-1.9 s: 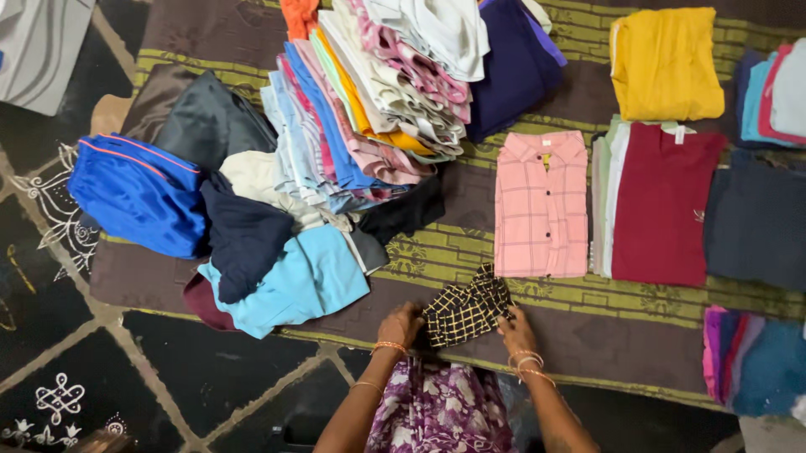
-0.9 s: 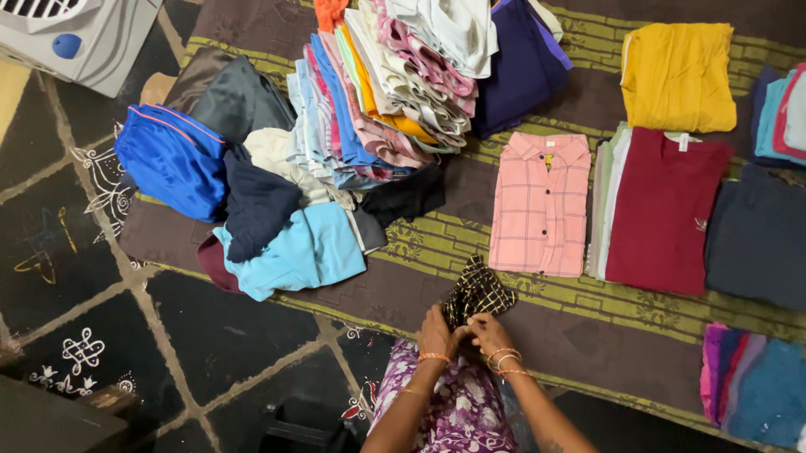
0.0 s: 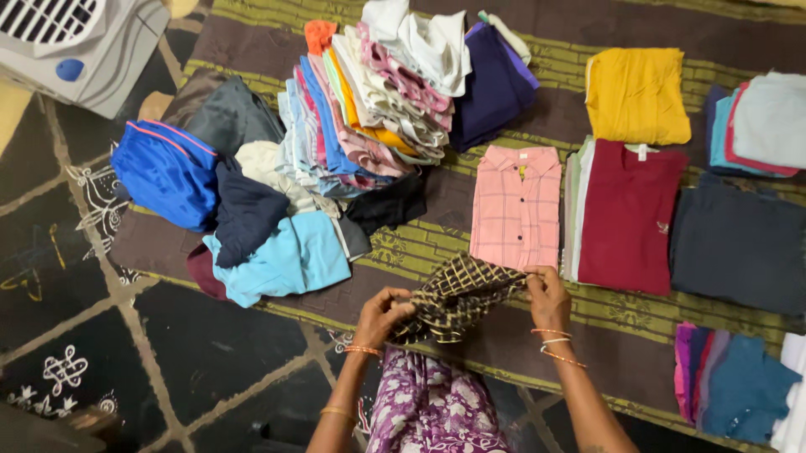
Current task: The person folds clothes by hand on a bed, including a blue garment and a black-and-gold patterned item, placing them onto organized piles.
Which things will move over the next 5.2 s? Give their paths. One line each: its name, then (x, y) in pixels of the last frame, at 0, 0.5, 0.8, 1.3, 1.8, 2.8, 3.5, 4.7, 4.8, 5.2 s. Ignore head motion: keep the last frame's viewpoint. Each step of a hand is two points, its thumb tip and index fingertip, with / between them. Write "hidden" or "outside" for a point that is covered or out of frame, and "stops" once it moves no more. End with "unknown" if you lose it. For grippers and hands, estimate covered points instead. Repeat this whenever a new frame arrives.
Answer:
black-and-gold checked blouse: (458, 297) (461, 289) (470, 234) (482, 299) (465, 301) (451, 250) (454, 267) (491, 272) (493, 271) (491, 264)
left hand: (412, 306)/(409, 296) (355, 262)/(361, 252) (309, 227)/(325, 210) (368, 346)/(372, 319) (347, 260)/(352, 249) (382, 318)/(360, 313) (369, 321)/(368, 311) (526, 299)/(520, 272) (538, 299)/(533, 270) (546, 287)/(561, 288)
right hand: (532, 278)/(529, 273) (525, 289)/(541, 265) (623, 260)/(604, 230) (692, 318)/(677, 281) (593, 285)/(597, 259) (524, 324)/(527, 314) (558, 351)/(572, 339) (496, 388)/(496, 380) (494, 375)/(498, 369) (488, 360)/(493, 365)

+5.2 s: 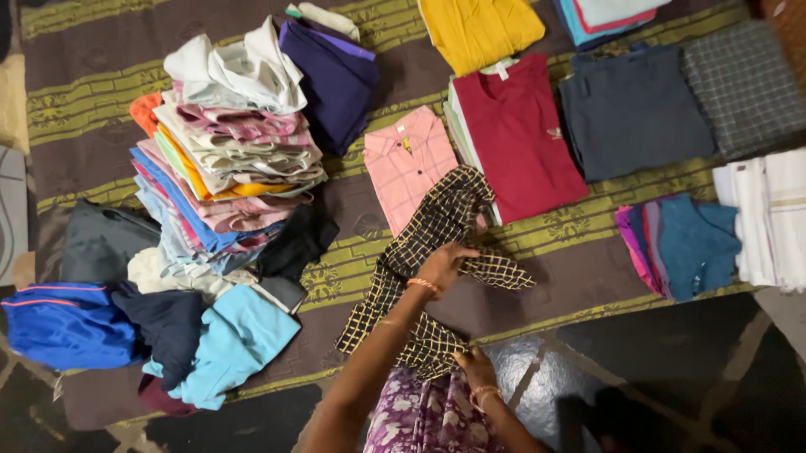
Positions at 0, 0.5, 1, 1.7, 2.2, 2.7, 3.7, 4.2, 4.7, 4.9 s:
black-and-gold checked blouse: (409, 258) (362, 269) (419, 380) (362, 450) outside (249, 420) (318, 362) (348, 356) (318, 348) (294, 351)
left hand: (465, 257)/(479, 252) (304, 257)/(310, 230) (172, 374)/(155, 360) outside outside/(230, 438) (178, 424)/(202, 379) (213, 299)/(219, 291) (286, 329)/(294, 349) (183, 329)/(196, 340) (149, 332)/(163, 341)
right hand: (452, 348)/(461, 348) (519, 337)/(519, 326) (556, 318)/(567, 296) (492, 349)/(494, 308) (270, 431)/(274, 391) (287, 367)/(302, 364) (358, 326)/(352, 315) (378, 329)/(370, 329) (407, 327)/(404, 327) (399, 331)/(405, 334)

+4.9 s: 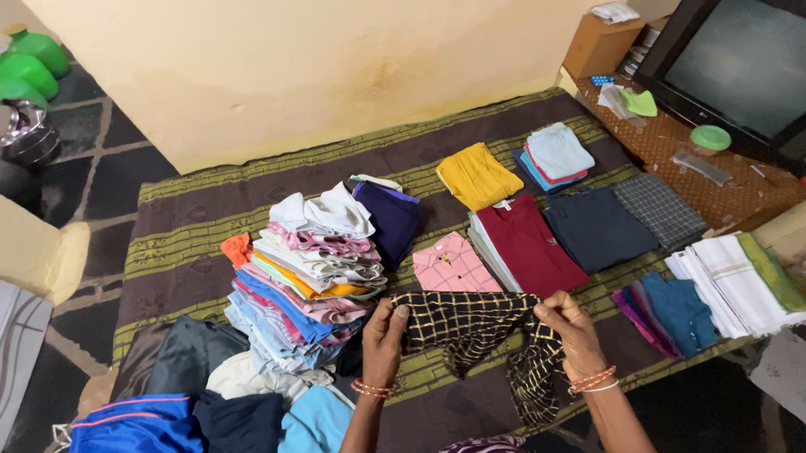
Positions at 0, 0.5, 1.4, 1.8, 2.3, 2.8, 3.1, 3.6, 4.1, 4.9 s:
black-and-gold checked blouse: (485, 322) (485, 325) (484, 331) (476, 330) (474, 329) (472, 332) (468, 339) (446, 382) (452, 358) (454, 359)
left hand: (404, 307)/(407, 317) (404, 333)/(407, 313) (385, 328)/(394, 315) (384, 326)/(383, 313) (395, 337)/(390, 299) (390, 354)/(384, 304) (392, 373)/(388, 316) (388, 378)/(372, 338) (389, 380)/(368, 344) (389, 386)/(369, 344)
right hand: (542, 310)/(546, 310) (535, 312)/(535, 287) (525, 316)/(521, 296) (521, 315)/(513, 304) (523, 313)/(519, 308) (521, 317)/(526, 291) (510, 335)/(504, 318) (497, 385)/(485, 374) (504, 369)/(488, 341) (503, 353)/(497, 347)

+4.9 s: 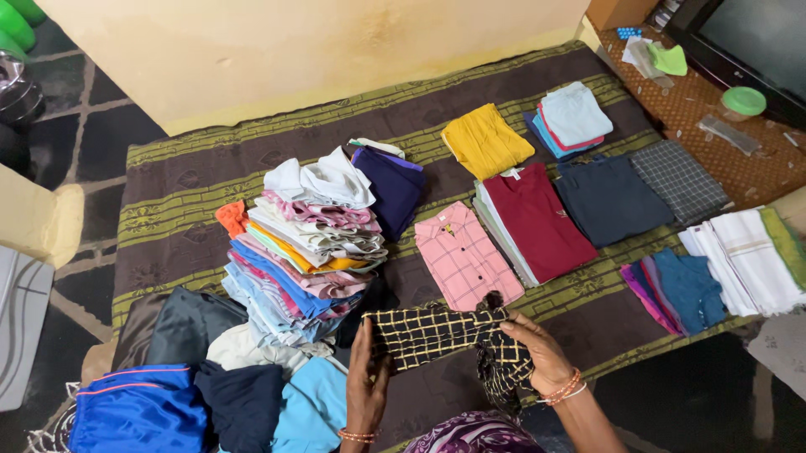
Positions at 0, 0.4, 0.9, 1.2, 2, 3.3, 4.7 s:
black-and-gold checked blouse: (456, 335) (488, 338) (471, 330) (475, 281) (454, 274) (489, 291) (477, 271)
left hand: (389, 360)/(368, 320) (469, 331)/(456, 304) (436, 278)/(436, 271) (403, 250)/(398, 242) (459, 229)/(476, 206) (424, 267)/(441, 259) (416, 236)/(417, 225)
right hand: (506, 329)/(500, 322) (496, 328)/(487, 317) (517, 321)/(510, 295) (548, 270)/(546, 266) (493, 255)/(489, 244) (511, 248)/(516, 241) (542, 256)/(537, 248)

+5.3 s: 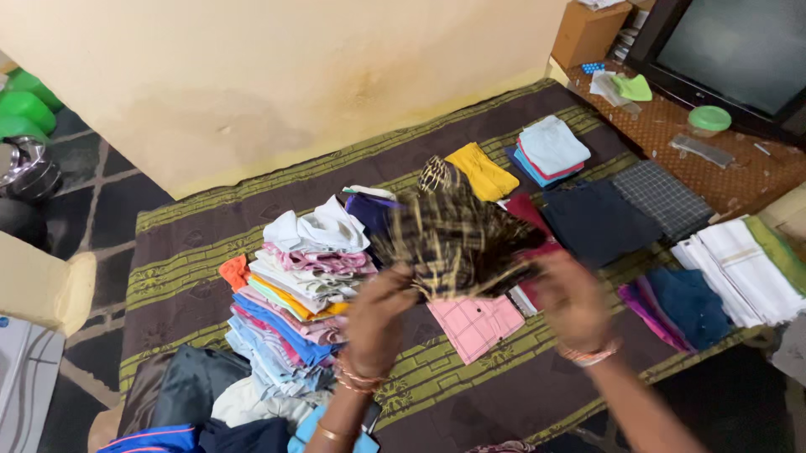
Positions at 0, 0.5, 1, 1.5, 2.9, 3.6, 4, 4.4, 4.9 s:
black-and-gold checked blouse: (453, 237) (460, 377) (447, 324) (461, 409) (455, 402) (457, 413) (460, 408) (459, 412) (463, 406)
left hand: (410, 304)/(410, 300) (394, 352)/(402, 342) (394, 400)/(401, 393) outside (424, 361)/(422, 361) (451, 371)/(445, 361) (441, 356)/(440, 350) (437, 359)/(440, 360) (453, 365)/(451, 356)
right hand: (544, 281)/(548, 258) (501, 352)/(497, 346) (493, 366)/(482, 358) (502, 450)/(495, 448) (473, 360)/(471, 355) (478, 357)/(477, 354) (480, 354)/(483, 357) (480, 356)/(483, 357) (492, 349)/(496, 354)

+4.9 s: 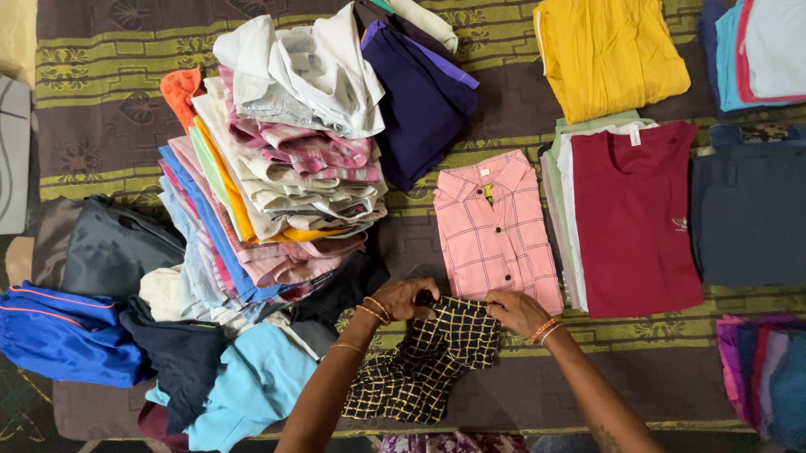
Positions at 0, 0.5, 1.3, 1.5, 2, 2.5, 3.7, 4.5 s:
black-and-gold checked blouse: (426, 360) (422, 356) outside (406, 435) (418, 350) (419, 346) (406, 355) (418, 356)
left hand: (432, 317)/(434, 297) (431, 325)/(415, 314) outside (359, 403)/(357, 366) (380, 294)/(369, 279) (388, 367)/(385, 368) (340, 404)/(337, 393) (358, 420)/(361, 429)
right hand: (489, 308)/(491, 309) (499, 319)/(499, 315) outside (459, 389)/(465, 392) (456, 284)/(456, 269) (456, 322)/(469, 320) (468, 344)/(470, 332) (446, 426)/(444, 412)

